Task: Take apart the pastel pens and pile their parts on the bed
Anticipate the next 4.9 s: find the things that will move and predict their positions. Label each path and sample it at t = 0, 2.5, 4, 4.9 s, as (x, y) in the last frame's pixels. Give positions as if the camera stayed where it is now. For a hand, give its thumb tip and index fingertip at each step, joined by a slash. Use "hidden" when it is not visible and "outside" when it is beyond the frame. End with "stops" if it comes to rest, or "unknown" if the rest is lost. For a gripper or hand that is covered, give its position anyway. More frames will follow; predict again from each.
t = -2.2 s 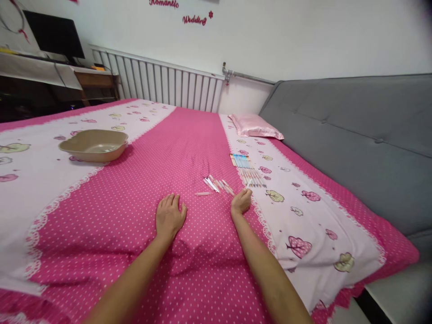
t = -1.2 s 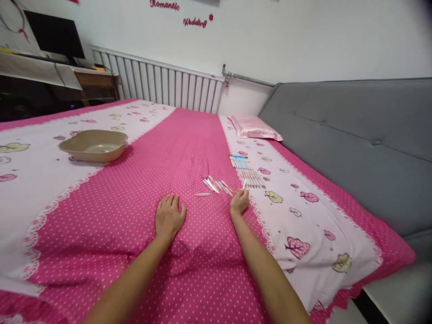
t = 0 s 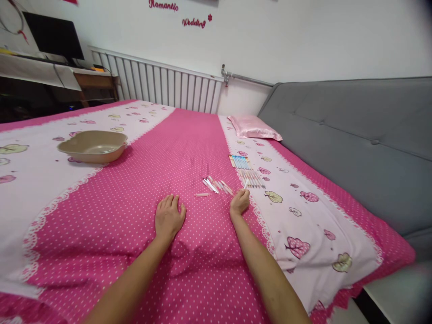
white pen refill: (246, 187) (247, 176) (230, 146) (229, 147)
translucent pink pen grip section: (202, 194) (191, 187) (217, 162) (217, 163)
left hand: (183, 205)/(178, 196) (191, 186)/(190, 190) (218, 164)/(219, 165) (218, 164)/(219, 165)
right hand: (244, 190)/(239, 191) (246, 178)/(241, 179) (228, 149)/(238, 134) (227, 149)/(237, 135)

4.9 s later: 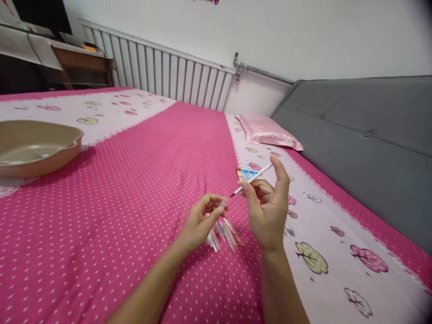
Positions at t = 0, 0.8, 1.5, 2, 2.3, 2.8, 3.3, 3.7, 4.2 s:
white pen refill: (252, 179) (219, 192) (199, 179) stops
translucent pink pen grip section: (223, 205) (216, 203) (196, 190) stops
left hand: (225, 207)/(227, 204) (220, 202)/(223, 198) (198, 191)/(199, 188) stops
right hand: (247, 184)/(272, 156) (226, 193)/(218, 174) (193, 230)/(210, 216) (209, 217)/(210, 208) (214, 200)/(221, 194) (228, 204)/(229, 199) (201, 204)/(205, 199) (202, 202)/(204, 200) (217, 188)/(211, 186)

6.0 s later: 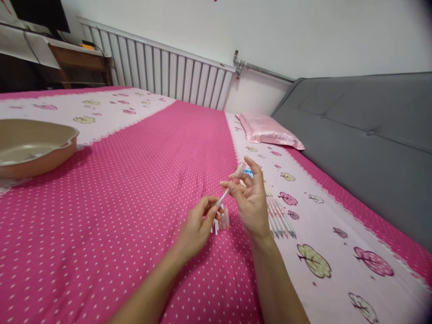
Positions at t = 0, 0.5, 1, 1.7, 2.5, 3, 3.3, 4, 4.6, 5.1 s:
pastel pink pen barrel: (239, 171) (228, 175) (229, 176) (229, 180) stops
right hand: (229, 182)/(246, 156) (221, 186)/(227, 169) (220, 191)/(221, 176) (223, 197)/(220, 180) (225, 193)/(221, 174) (221, 197)/(223, 178) (219, 197)/(221, 180) (220, 197)/(223, 177) (223, 197)/(220, 175) (212, 202)/(219, 178)

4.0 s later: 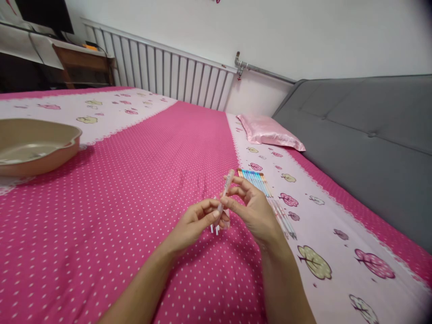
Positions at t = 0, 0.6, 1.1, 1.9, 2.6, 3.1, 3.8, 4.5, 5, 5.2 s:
translucent pink pen grip section: (220, 209) (219, 209) (219, 209) (218, 206) (216, 209) (200, 197) (254, 229) hidden hidden hidden
pastel pink pen barrel: (229, 181) (229, 181) (228, 181) (223, 180) (218, 183) (183, 176) (252, 205) (261, 218) (258, 215) (257, 216)
left hand: (222, 212)/(228, 211) (221, 210)/(230, 212) (223, 213)/(222, 214) (221, 211)/(221, 210) (222, 213)/(213, 213) (209, 198)/(199, 194) (153, 258)/(153, 248) (102, 289)/(101, 249) stops
right hand: (222, 197)/(225, 178) (224, 197)/(222, 175) (214, 202)/(221, 178) (218, 200)/(218, 182) (214, 202)/(214, 187) (203, 212)/(208, 201) (257, 238)/(255, 233) (263, 232)/(266, 234) (260, 227)/(265, 228) (263, 229)/(268, 227)

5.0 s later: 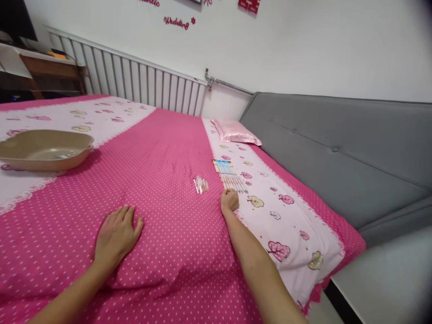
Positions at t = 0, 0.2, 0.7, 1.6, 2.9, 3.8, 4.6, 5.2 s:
right hand: (226, 189)/(229, 190) (227, 189)/(231, 189) (226, 190)/(230, 191) (229, 196)/(239, 195) (284, 231)/(293, 230) stops

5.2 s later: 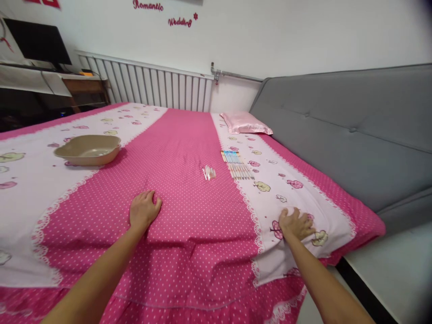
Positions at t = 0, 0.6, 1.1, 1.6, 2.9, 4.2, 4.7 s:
left hand: (158, 197)/(154, 191) (158, 198)/(154, 191) (166, 179)/(163, 177) unknown
right hand: (287, 209)/(295, 209) (287, 210)/(296, 208) (265, 176)/(277, 174) (213, 169)/(213, 169) (207, 175)/(205, 169) (208, 176)/(203, 176) (207, 175)/(201, 176)

